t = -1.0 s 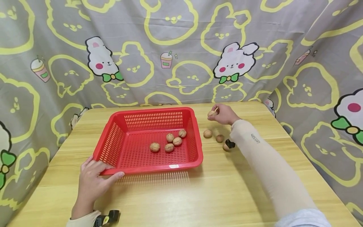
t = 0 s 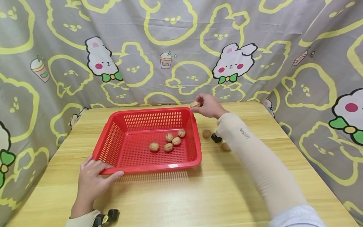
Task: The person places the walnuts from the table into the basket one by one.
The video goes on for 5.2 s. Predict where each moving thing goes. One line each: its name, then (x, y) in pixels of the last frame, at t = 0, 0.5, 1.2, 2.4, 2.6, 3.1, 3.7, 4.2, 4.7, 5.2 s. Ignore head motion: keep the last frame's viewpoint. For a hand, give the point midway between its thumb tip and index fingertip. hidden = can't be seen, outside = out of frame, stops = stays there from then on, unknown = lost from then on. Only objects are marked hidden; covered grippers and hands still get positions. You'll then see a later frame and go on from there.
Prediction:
light brown walnut: (195, 105) (186, 104) (174, 106) (165, 118) (166, 122) (168, 127) hidden hidden (173, 132) (173, 132)
right hand: (194, 107) (183, 105) (170, 108) (161, 118) (162, 123) (165, 128) (166, 136) (162, 130) (166, 123) (179, 110)

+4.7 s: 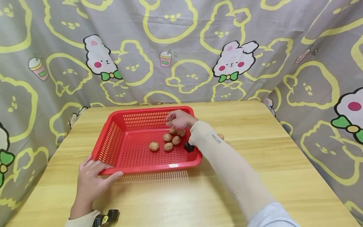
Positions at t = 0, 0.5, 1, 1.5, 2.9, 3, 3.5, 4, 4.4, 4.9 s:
light brown walnut: (208, 132) (208, 132) (208, 132) (208, 132) (202, 124) (201, 121) (202, 115) (198, 109) (194, 107) (191, 103)
right hand: (166, 122) (179, 109) (195, 111) (202, 128) (198, 125) (199, 123) (199, 118) (195, 111) (191, 109) (186, 105)

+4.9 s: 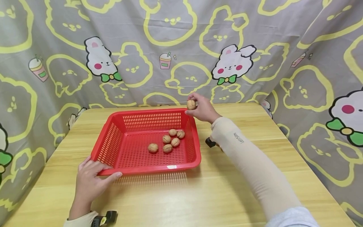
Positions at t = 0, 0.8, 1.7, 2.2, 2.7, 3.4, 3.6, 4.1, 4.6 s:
light brown walnut: (191, 105) (162, 109) (158, 131) (158, 144) (161, 153) (167, 158) (169, 159) (169, 159) (170, 155)
right hand: (186, 107) (160, 106) (154, 131) (154, 145) (158, 156) (165, 158) (166, 160) (166, 161) (164, 147)

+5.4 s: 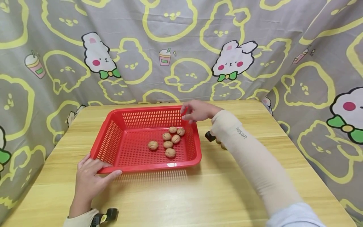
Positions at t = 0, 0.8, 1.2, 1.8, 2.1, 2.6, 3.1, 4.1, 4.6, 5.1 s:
light brown walnut: (218, 141) (218, 141) (217, 139) (213, 134) (211, 129) (206, 123) (201, 116) (182, 110) (168, 109) (162, 105)
right hand: (182, 117) (209, 131) (214, 140) (211, 132) (208, 130) (204, 122) (199, 115) (180, 107) (165, 107) (160, 103)

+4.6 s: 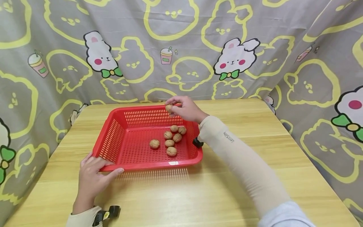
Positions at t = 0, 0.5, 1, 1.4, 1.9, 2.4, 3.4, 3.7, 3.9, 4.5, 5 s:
light brown walnut: (169, 108) (163, 104) (161, 117) (163, 124) (157, 136) (161, 141) stops
right hand: (167, 106) (161, 102) (159, 115) (159, 125) (155, 138) (157, 141) (149, 135) (151, 129) (153, 123) (177, 112) (208, 116)

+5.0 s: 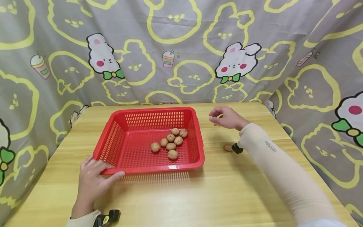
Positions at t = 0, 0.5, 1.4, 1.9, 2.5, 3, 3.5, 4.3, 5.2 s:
light brown walnut: (228, 148) (227, 147) (223, 136) (217, 122) (207, 114) (197, 110) (182, 108) (166, 119) (160, 134)
right hand: (210, 119) (224, 144) (220, 136) (215, 122) (205, 114) (196, 109) (182, 106) (165, 118) (156, 136)

